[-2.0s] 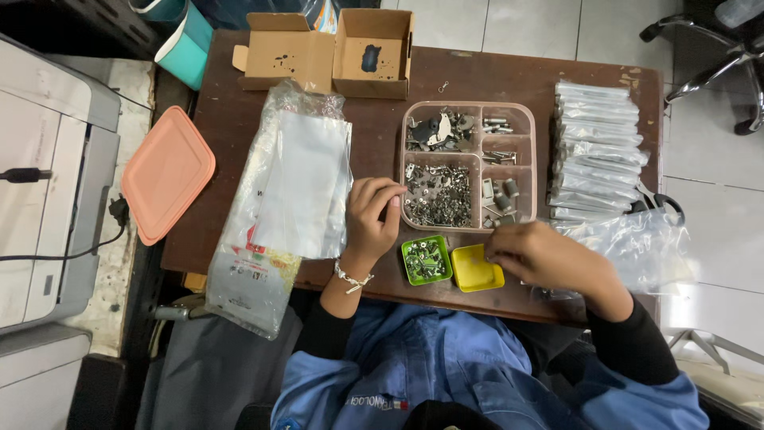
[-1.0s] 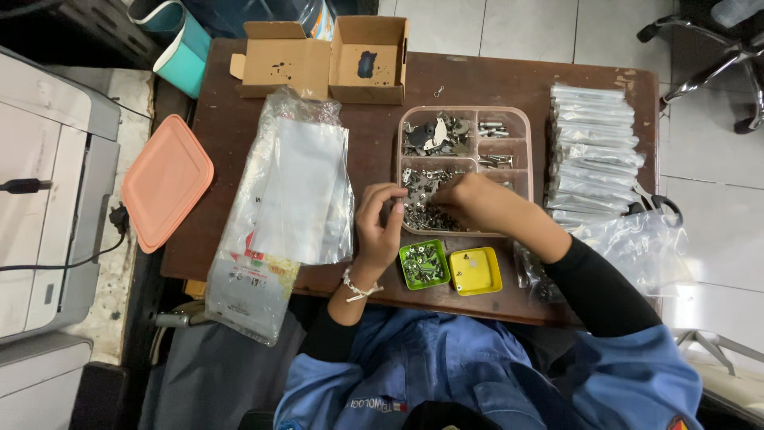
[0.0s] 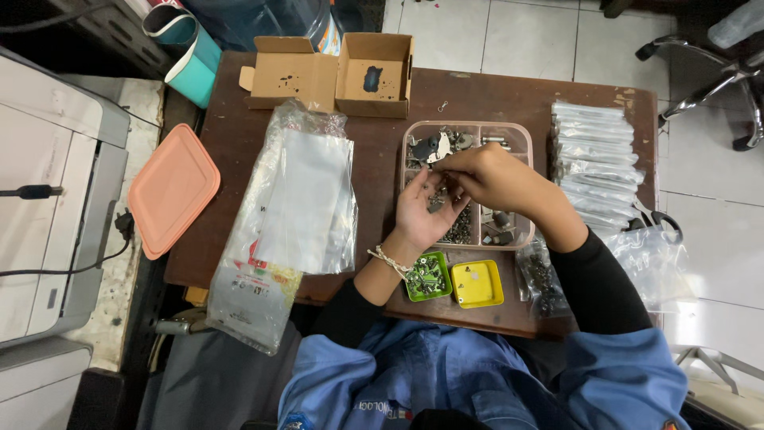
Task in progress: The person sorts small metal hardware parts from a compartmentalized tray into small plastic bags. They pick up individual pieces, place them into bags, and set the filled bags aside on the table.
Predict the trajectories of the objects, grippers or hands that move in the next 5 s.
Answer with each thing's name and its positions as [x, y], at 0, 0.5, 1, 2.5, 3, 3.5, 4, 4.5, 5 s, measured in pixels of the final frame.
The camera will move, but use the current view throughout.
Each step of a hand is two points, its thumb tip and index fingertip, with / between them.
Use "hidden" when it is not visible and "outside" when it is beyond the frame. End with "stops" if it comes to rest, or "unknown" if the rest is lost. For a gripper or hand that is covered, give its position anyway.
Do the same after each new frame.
handful of small metal nuts: [437, 196] [437, 196] [434, 196] [436, 195] [432, 205] [427, 196] [448, 238] [473, 287] [473, 287]
left hand: [422, 168]/[436, 177] [421, 168]/[437, 173] [418, 170]/[440, 160] [413, 168]/[449, 152] [415, 171]/[443, 158] [407, 171]/[432, 155] [517, 262]/[498, 283] [487, 277]/[528, 283] [408, 143]/[422, 132]
right hand: [454, 178]/[435, 173] [450, 180]/[440, 176] [449, 186]/[435, 179] [478, 185]/[453, 184] [439, 198]/[436, 193] [454, 143]/[457, 134] [501, 153]/[496, 145] [502, 157]/[499, 154] [466, 225]/[451, 220]

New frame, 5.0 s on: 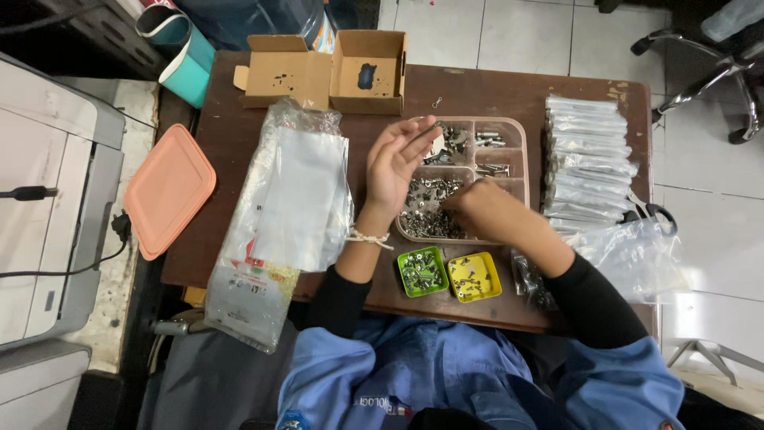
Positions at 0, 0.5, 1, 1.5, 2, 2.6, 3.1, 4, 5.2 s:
handful of small metal nuts: hidden [439, 207] [425, 173] [423, 181] [422, 181] [400, 169] [402, 170] [412, 177] [412, 182]
left hand: [403, 139]/[417, 127] [407, 141]/[418, 132] [407, 152]/[443, 146] [408, 152]/[441, 145] [408, 149]/[441, 140] [376, 143]/[408, 118] [374, 144]/[415, 119] [390, 148]/[432, 127] [391, 148]/[433, 127]
right hand: [463, 220]/[448, 215] [450, 211]/[447, 215] [439, 179]/[425, 176] [431, 170]/[414, 169] [437, 169]/[408, 167] [455, 157]/[448, 148] [457, 177]/[446, 161] [452, 181]/[438, 178] [445, 190]/[425, 180]

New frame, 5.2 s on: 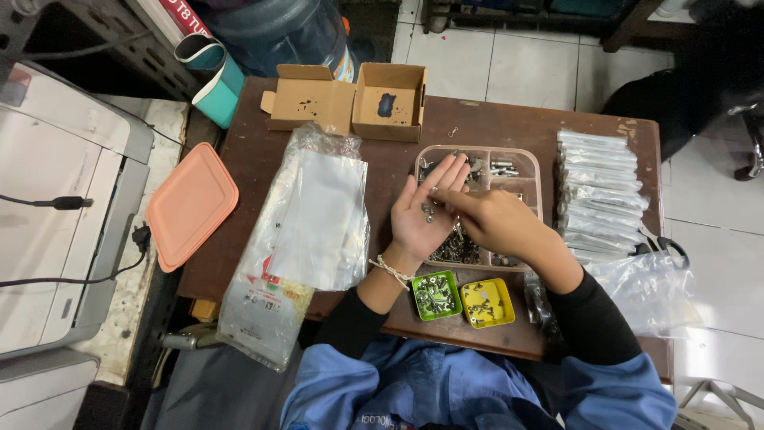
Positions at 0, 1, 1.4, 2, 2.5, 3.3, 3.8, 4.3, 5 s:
handful of small metal nuts: [430, 207] [432, 201] [434, 199] [427, 204] [405, 195] [406, 195] [407, 195] [406, 195] [448, 254]
left hand: [410, 174]/[451, 156] [410, 173]/[453, 155] [409, 173]/[451, 156] [406, 172]/[447, 153] [383, 168]/[412, 145] unknown
right hand: [462, 216]/[443, 205] [457, 235]/[451, 236] [461, 232]/[433, 223] [457, 223]/[427, 207] [457, 228]/[460, 227] [441, 230]/[445, 229] [444, 233]/[445, 234] [442, 231]/[443, 234] [554, 260]/[549, 256]

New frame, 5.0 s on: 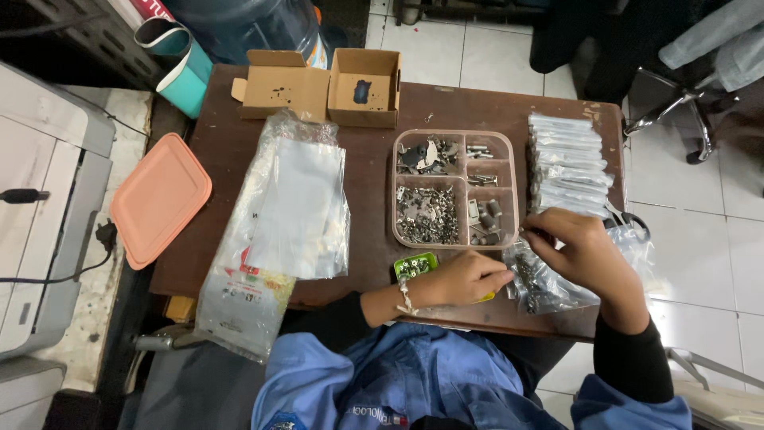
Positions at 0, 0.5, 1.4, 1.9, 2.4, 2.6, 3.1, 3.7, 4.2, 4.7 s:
small yellow plastic tub: [485, 294] [478, 287] [460, 276] stops
handful of small metal nuts: [428, 236] [460, 279] [460, 279] [460, 279] [460, 279] hidden hidden hidden hidden hidden
left hand: [511, 275]/[482, 288] [485, 262]/[505, 267] [398, 268]/[391, 249] [399, 213]/[402, 212] [389, 208]/[393, 206] [386, 208]/[392, 205] [385, 206]/[390, 204] [384, 207]/[389, 204] [383, 207]/[390, 205] [410, 208]/[421, 201]
right hand: [529, 234]/[524, 230] [515, 273]/[510, 263] [479, 279]/[480, 268] [437, 238]/[419, 230] [442, 221]/[434, 222] [454, 252]/[449, 256] [473, 265]/[463, 267] [471, 267]/[464, 266] [470, 266]/[471, 270] [432, 237]/[437, 224]

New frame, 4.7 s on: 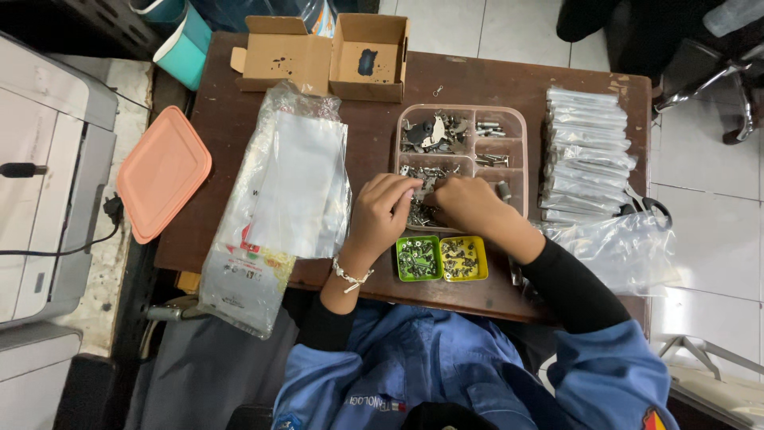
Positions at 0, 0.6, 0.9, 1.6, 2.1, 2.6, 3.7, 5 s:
small clear plastic bag: hidden hidden hidden hidden hidden [305, 189] [329, 224] [436, 147]
left hand: [412, 189]/[423, 181] [418, 210]/[422, 204] [418, 204]/[417, 206] [470, 249]/[465, 251] [438, 194]/[452, 175] [303, 204]/[294, 194] [351, 220]/[329, 206] [416, 140]/[416, 142]
right hand: [437, 218]/[442, 205] [475, 216]/[468, 211] [500, 237]/[490, 231] [513, 256]/[504, 243] [501, 261]/[491, 247] [473, 280]/[463, 270] [404, 286]/[403, 272] [477, 129]/[479, 135]

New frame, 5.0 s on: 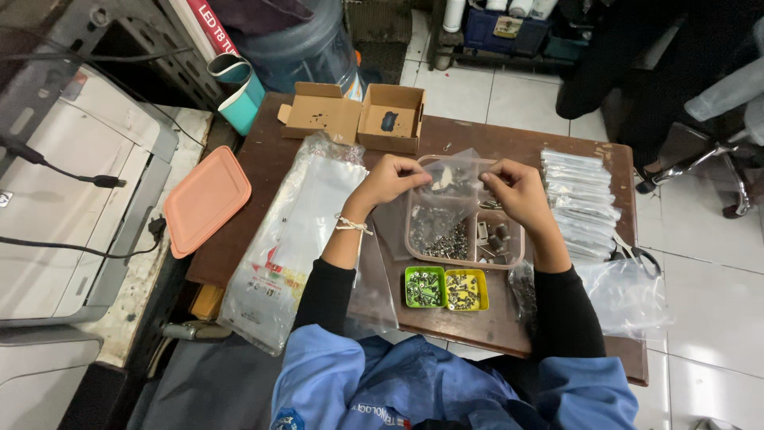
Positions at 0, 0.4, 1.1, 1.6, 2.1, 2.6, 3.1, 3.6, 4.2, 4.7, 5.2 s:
small yellow plastic tub: [466, 289] [466, 289] [466, 289] [466, 289] [466, 289] [473, 291] [512, 176] [455, 158] [462, 172] [480, 300] [486, 290]
small clear plastic bag: [448, 189] [448, 184] [421, 188] [424, 186] [423, 176] [429, 186] [428, 191] [411, 201] [424, 197] [464, 165] [526, 143]
left hand: [431, 181]/[430, 183] [446, 179]/[440, 182] [468, 185]/[463, 185] [465, 177]/[461, 180] [448, 180]/[440, 179] [465, 190]/[470, 182] [462, 181]/[470, 175] [437, 171]/[441, 159] [431, 169]/[432, 163] [434, 132]/[428, 120] [472, 170]/[446, 125]
right hand: [482, 175]/[484, 180] [460, 181]/[464, 183] [453, 205]/[473, 206] [472, 188]/[473, 193] [481, 201]/[482, 205] [487, 290]/[497, 295] [515, 177]/[520, 151] [454, 171]/[453, 142] [483, 176]/[472, 141] [488, 290]/[496, 272] [495, 177]/[476, 174]

